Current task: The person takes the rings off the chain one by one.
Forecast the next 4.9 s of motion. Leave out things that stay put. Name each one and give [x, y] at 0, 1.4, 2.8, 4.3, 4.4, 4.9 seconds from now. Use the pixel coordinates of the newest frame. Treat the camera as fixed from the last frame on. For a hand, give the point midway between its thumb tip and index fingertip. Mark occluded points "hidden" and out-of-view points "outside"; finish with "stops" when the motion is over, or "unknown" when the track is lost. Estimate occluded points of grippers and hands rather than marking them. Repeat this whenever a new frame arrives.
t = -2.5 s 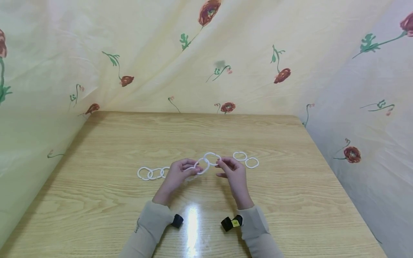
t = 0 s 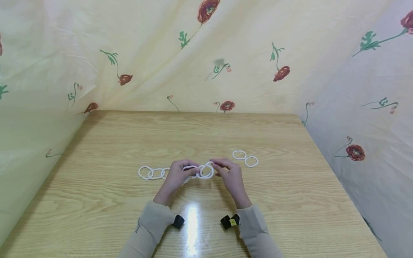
white plastic ring: [208, 170] [209, 170] [210, 171] [213, 169] [213, 168] [217, 165]
right hand: [218, 163] [219, 164] [219, 164] [221, 164] [222, 164] [229, 159]

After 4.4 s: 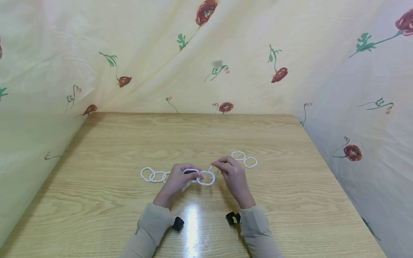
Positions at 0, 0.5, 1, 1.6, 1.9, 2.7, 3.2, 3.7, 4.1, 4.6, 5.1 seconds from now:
white plastic ring: [212, 169] [216, 166] [226, 164] [232, 165] stops
white plastic ring: [206, 178] [206, 177] [206, 177] [206, 178] [206, 178] [206, 177] [204, 174] [203, 168] [204, 166] [208, 162] [210, 164]
white plastic ring: hidden hidden hidden hidden hidden hidden hidden [187, 167] [188, 166] [196, 169] [198, 169]
left hand: [208, 173] [208, 173] [208, 173] [208, 173] [208, 173] [208, 173] [206, 170] [204, 165] stops
right hand: [221, 165] [228, 160] [239, 160] [245, 163] [246, 163] [250, 162] [241, 160] [217, 173] [212, 173] [218, 166] [220, 165]

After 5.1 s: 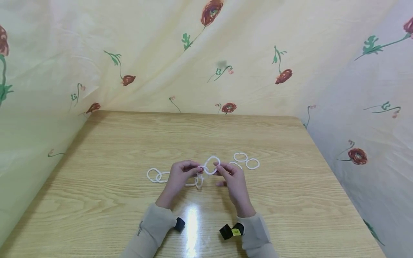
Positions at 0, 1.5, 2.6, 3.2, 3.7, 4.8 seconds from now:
white plastic ring: [212, 165] [212, 171] [232, 169] [248, 169] [250, 175] [248, 176]
left hand: [208, 167] [203, 166] stops
right hand: [222, 166] [221, 170] [243, 167] [260, 167] [261, 174] [255, 170]

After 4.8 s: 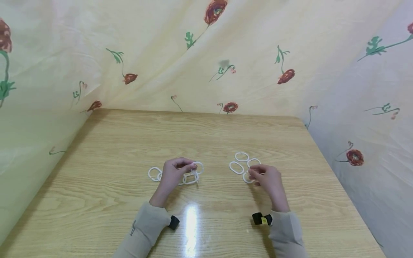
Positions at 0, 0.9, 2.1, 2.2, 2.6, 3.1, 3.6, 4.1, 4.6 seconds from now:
white plastic ring: [197, 168] [200, 168] [202, 173] [203, 173] [206, 171] [210, 167] stops
left hand: [202, 165] [204, 165] [211, 172] [212, 174] [211, 178] [210, 180] [206, 174] [204, 174] [203, 171]
right hand: [256, 170] [219, 172] [213, 170] [214, 170] [219, 168] [223, 165] [226, 164] [226, 165] [224, 168]

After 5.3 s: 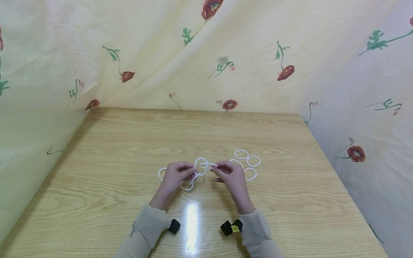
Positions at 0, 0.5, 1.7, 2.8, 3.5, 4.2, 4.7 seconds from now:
white plastic ring: [208, 166] [209, 165] [210, 165] [213, 165] [216, 161] [232, 153] [246, 152]
right hand: [220, 168] [219, 168] [219, 168] [220, 169] [225, 166] [244, 157] [257, 155]

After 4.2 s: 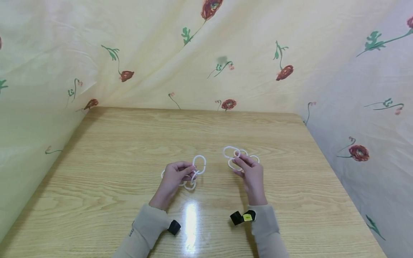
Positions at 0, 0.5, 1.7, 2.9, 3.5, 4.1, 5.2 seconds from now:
white plastic ring: [235, 164] [235, 164] [235, 164] [224, 168] stops
white plastic ring: [232, 153] [245, 152] [268, 158] [248, 160] [244, 161] stops
white plastic ring: [252, 160] [252, 160] [252, 160] [236, 166] [234, 169] [234, 169] hidden
right hand: [243, 156] [256, 155] [281, 159] [261, 162] [258, 163] [259, 161] [225, 162]

